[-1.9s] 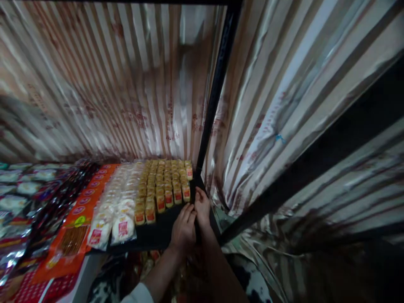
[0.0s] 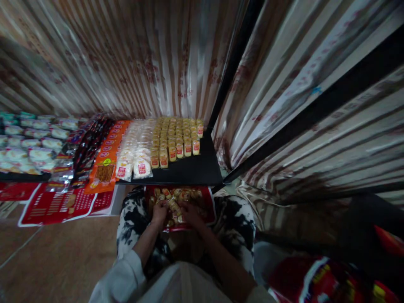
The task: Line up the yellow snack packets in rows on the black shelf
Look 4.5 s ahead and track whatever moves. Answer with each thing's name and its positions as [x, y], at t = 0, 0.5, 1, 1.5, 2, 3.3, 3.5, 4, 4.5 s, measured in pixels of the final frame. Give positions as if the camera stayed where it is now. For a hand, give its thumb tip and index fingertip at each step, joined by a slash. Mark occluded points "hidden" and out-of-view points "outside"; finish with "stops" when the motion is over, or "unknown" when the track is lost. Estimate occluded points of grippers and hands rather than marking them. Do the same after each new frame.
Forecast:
yellow snack packet with red label: hidden [182, 204] [186, 207] [192, 190] [203, 160] [204, 133] stops
left hand: [170, 203]/[170, 203] [174, 203]/[173, 200] [177, 202]/[179, 198] [190, 199]/[189, 191] [201, 168]/[199, 163] [197, 166]/[203, 163] [189, 172]/[196, 167] [180, 172]/[182, 161] [180, 172]/[180, 160]
right hand: [181, 208]/[176, 204] [192, 203]/[185, 202] [191, 209]/[189, 202] [195, 188]/[195, 174] [202, 164]/[207, 156] [203, 135]/[206, 130] [205, 135]/[207, 132] [194, 141]/[192, 135] [176, 145]/[172, 142]

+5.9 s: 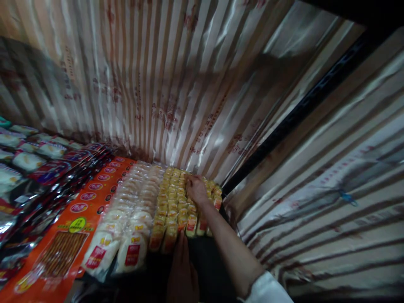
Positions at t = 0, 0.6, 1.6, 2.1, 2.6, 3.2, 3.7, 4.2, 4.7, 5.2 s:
left hand: [187, 263]/[186, 238] [187, 265]/[186, 238] [198, 247]/[194, 230] stops
right hand: [188, 181]/[185, 176] [205, 197]/[200, 192] [196, 205]/[187, 200] [193, 195]/[186, 194] [194, 190]/[187, 186] [198, 183]/[192, 179] [196, 180]/[191, 176] [194, 179]/[190, 177] [214, 202]/[209, 194] [207, 246]/[198, 225]

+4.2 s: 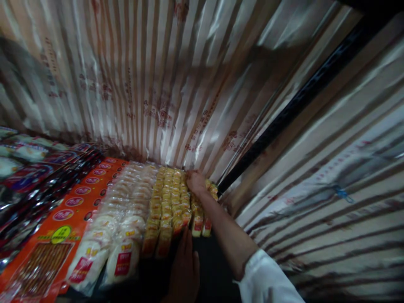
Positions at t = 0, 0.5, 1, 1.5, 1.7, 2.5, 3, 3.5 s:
left hand: [193, 253]/[189, 232] [193, 252]/[190, 231] [192, 250]/[189, 231] [196, 248]/[200, 235] [197, 246]/[202, 233] [198, 248]/[202, 234] [199, 247]/[201, 232] [197, 250]/[200, 231]
right hand: [189, 179]/[185, 177] [209, 202]/[204, 194] [203, 248]/[194, 227] [206, 244]/[194, 229] [207, 239]/[196, 226] [203, 215]/[196, 204] [201, 201]/[197, 196] [202, 196]/[195, 192]

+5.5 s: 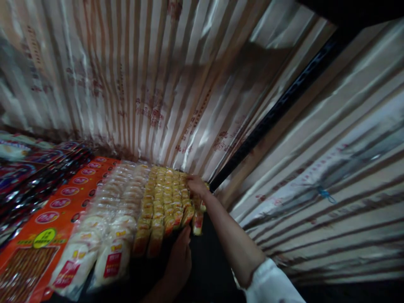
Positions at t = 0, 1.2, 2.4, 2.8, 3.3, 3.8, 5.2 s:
left hand: [189, 245]/[192, 228] [188, 244]/[192, 228] [186, 246]/[192, 229] [185, 246]/[191, 228] [186, 247]/[191, 229] [187, 246]/[193, 228] [199, 232]/[194, 219]
right hand: [183, 181]/[181, 181] [202, 224]/[209, 215] [198, 210]/[201, 203] [194, 208]/[196, 200] [196, 206]/[198, 197] [200, 201]/[197, 193] unknown

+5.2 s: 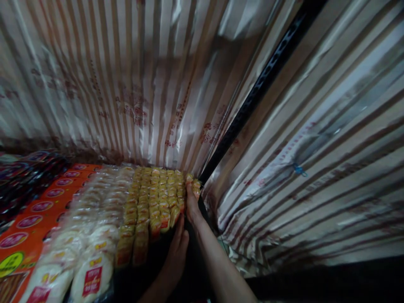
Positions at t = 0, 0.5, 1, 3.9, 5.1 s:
left hand: [186, 230]/[183, 217] [186, 229]/[183, 217] [186, 229]/[183, 218] outside outside

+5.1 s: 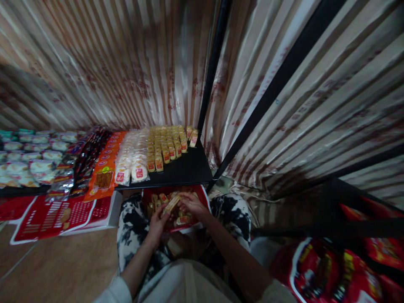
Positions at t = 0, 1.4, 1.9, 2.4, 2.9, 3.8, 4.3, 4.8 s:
yellow snack packet with red label: [172, 203] [183, 174] [189, 160] [188, 149] stops
left hand: [172, 211]/[168, 205] [182, 173]/[182, 174] [185, 165]/[184, 159] [185, 160]/[186, 153] [182, 161]/[183, 155] [176, 200]/[181, 197] [166, 228]/[166, 224] [163, 223]/[167, 221]
right hand: [177, 197]/[176, 196] [185, 179]/[185, 169] [188, 163]/[191, 158] [186, 151]/[190, 147] [187, 151]/[188, 150] [180, 190]/[177, 186] unknown

